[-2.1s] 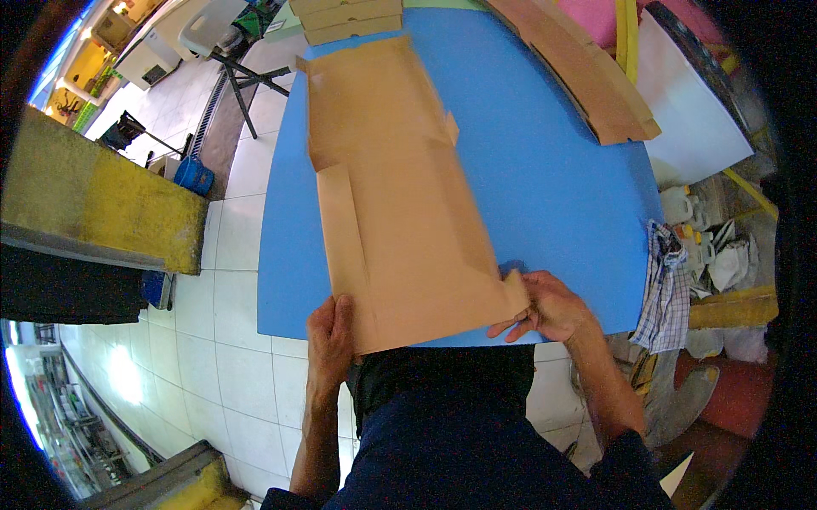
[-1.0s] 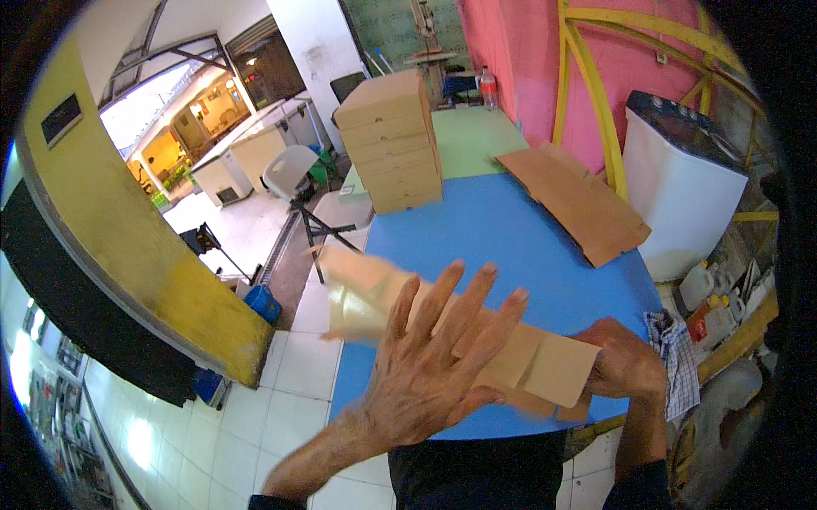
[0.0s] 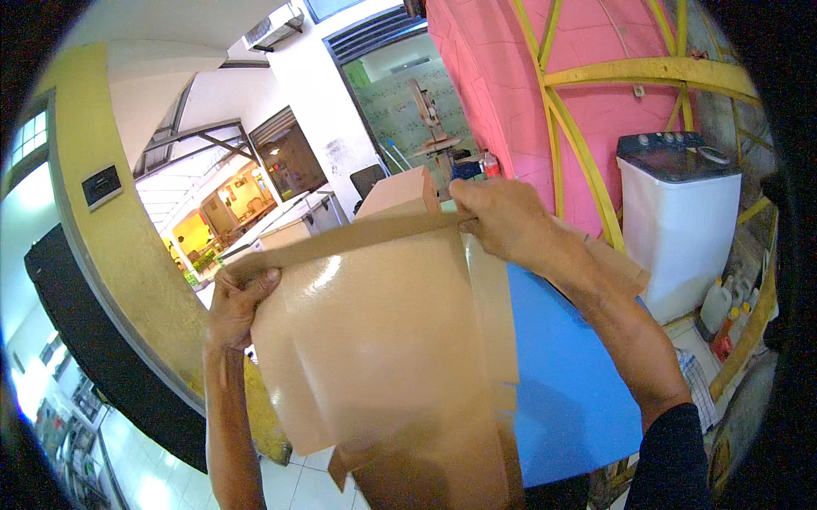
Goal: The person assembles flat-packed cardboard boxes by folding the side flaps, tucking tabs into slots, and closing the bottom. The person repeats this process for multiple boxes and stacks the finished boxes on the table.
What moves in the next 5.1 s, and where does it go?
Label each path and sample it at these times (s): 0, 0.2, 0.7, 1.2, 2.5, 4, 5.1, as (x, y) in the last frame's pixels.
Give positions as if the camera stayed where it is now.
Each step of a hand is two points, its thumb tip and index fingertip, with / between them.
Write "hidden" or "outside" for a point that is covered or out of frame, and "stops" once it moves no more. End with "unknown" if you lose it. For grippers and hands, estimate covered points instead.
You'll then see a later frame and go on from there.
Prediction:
brown cardboard pizza box: (396, 376) (391, 388) (404, 401) (354, 419) (444, 414) (478, 404) (476, 404)
left hand: (277, 272)/(276, 260) (292, 298)/(296, 287) (314, 286)/(330, 281) (280, 324)/(256, 343) (301, 444)/(296, 441) (569, 406)/(565, 408) (563, 410)/(565, 410)
right hand: (469, 227)/(463, 200) (481, 226)/(463, 189) (356, 308)/(373, 302) (400, 312)/(415, 306) (557, 412)/(558, 384) (561, 417)/(569, 406) (569, 409)/(581, 398)

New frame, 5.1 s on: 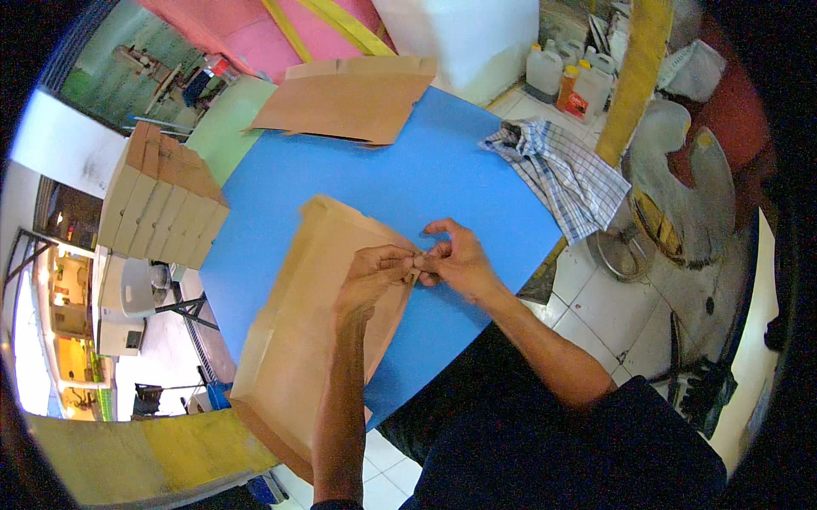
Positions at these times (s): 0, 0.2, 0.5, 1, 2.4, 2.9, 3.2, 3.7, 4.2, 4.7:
brown cardboard pizza box: (313, 325) (319, 323) (336, 343) (310, 290) (301, 287) (303, 291) (300, 288) (294, 307) (320, 354) (312, 349)
left hand: (413, 263)/(416, 260) (412, 263)/(412, 256) (448, 312)/(458, 297) (454, 364)/(431, 341) (379, 349)/(381, 348) (396, 358)/(390, 354) (392, 359)/(385, 356) (351, 409)/(346, 399) (406, 363)/(396, 344) (405, 320)/(403, 299)
right hand: (419, 259)/(426, 235) (437, 233)/(447, 213) (426, 225)/(423, 190) (428, 312)/(438, 295) (389, 349)/(395, 329) (389, 352)/(394, 330) (385, 355)/(391, 327) (409, 355)/(386, 334) (459, 276)/(436, 271) (444, 278)/(420, 254)

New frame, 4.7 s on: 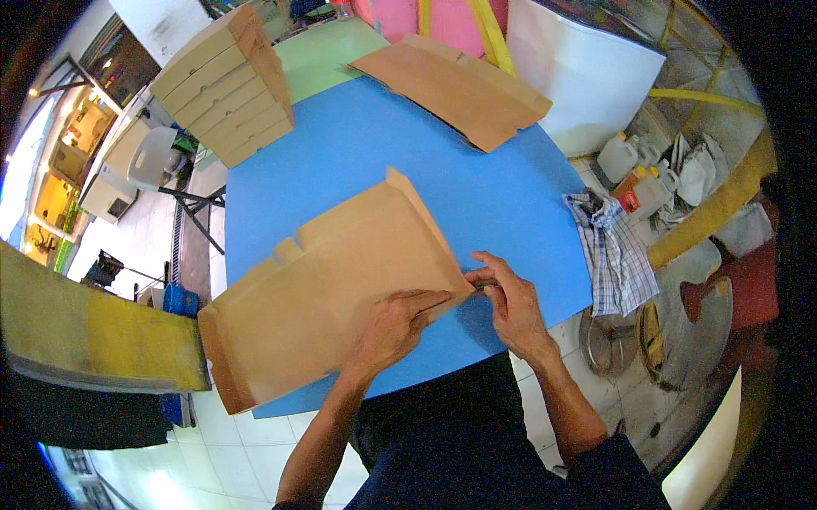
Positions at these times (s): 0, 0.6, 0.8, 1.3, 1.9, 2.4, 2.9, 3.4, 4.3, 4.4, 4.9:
brown cardboard pizza box: (329, 300) (344, 274) (343, 275) (340, 274) (339, 278) (340, 277) (338, 280) (354, 296) (338, 240) (336, 242) (333, 235)
left hand: (434, 313)/(440, 293) (474, 266)/(465, 272) (471, 261)/(464, 263) (459, 253)/(452, 262) (462, 254)/(454, 265) (465, 254)/(462, 262) (465, 260)/(468, 261) (464, 331)/(479, 314) (419, 339)/(408, 341) (411, 323)/(401, 329) (399, 316)/(390, 322)
right hand: (486, 291)/(478, 261) (457, 278)/(476, 264) (471, 276)/(485, 262) (468, 272)/(484, 258) (467, 269)/(486, 254) (466, 269)/(482, 253) (470, 267)/(480, 240) (512, 236)/(527, 208) (438, 311)/(434, 288) (421, 319)/(422, 293) (408, 315)/(410, 293)

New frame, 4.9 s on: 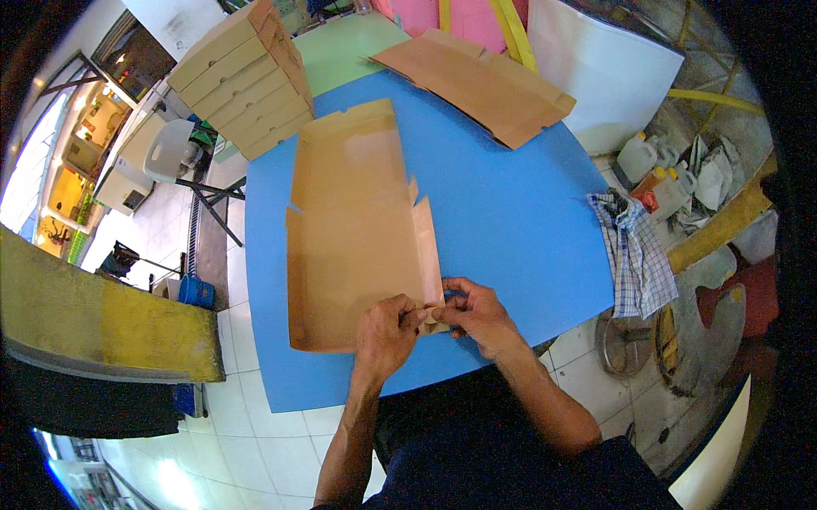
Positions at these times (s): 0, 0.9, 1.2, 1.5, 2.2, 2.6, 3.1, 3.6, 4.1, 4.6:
brown cardboard pizza box: (357, 229) (354, 229) (351, 227) (378, 261) (393, 291) (394, 295) (392, 293) (393, 306) (384, 318) (355, 274)
left hand: (423, 312)/(413, 318) (426, 321)/(425, 318) (420, 323)/(414, 317) (350, 327)/(335, 308) (325, 317)/(319, 310) (298, 325)/(309, 309) (316, 348)/(320, 344) (333, 316)/(332, 316) (331, 354)/(325, 347) (309, 317)/(282, 306)
right hand: (432, 312)/(434, 290) (429, 316)/(432, 292) (412, 322)/(425, 298) (469, 339)/(471, 300) (439, 272)/(448, 234) (454, 259)/(462, 224) (476, 266)/(474, 259) (427, 263)/(438, 263) (445, 285)/(450, 259) (414, 247)/(419, 229)

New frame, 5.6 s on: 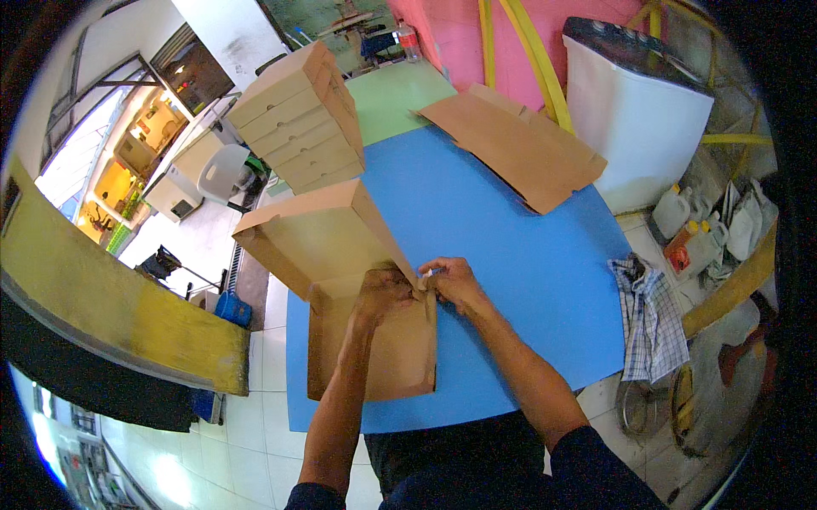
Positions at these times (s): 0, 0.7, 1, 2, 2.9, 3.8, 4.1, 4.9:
brown cardboard pizza box: (347, 287) (354, 286) (352, 285) (357, 288) (416, 273) (453, 256) (444, 252) (445, 248)
left hand: (410, 286)/(407, 286) (415, 277)/(414, 278) (415, 282)/(416, 281) (416, 280)/(417, 280) (384, 309)/(366, 305) (402, 300)/(381, 276) (390, 303)/(375, 282) (390, 296)/(380, 288)
right hand: (420, 282)/(419, 274) (423, 285)/(423, 271) (425, 285)/(425, 270) (425, 280)/(423, 264) (481, 265)/(489, 259) (388, 293)/(388, 292) stops

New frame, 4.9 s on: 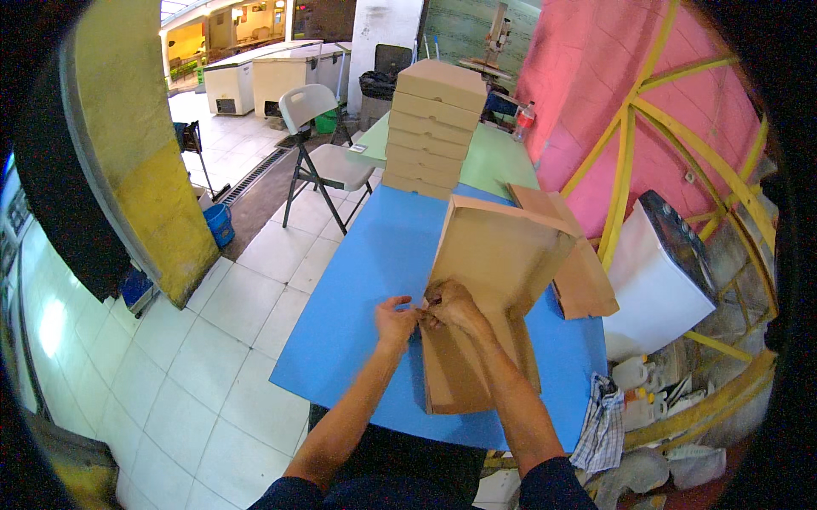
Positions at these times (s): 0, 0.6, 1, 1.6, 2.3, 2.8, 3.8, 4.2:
brown cardboard pizza box: (488, 300) (487, 296) (484, 305) (483, 305) (451, 333) (445, 329) (420, 305) (406, 238)
left hand: (420, 310)/(411, 299) (417, 308)/(409, 296) (412, 311)/(398, 287) (429, 318)/(411, 269) (382, 305)/(399, 276) (395, 379)/(385, 339) (375, 335)/(361, 316) (350, 334)/(337, 316)
right hand: (425, 311)/(426, 306) (430, 312)/(429, 308) (425, 316)/(423, 313) (442, 315)/(441, 314) (510, 334)/(512, 316) (477, 388)/(494, 351) (460, 363)/(454, 335) (426, 277)/(415, 255)

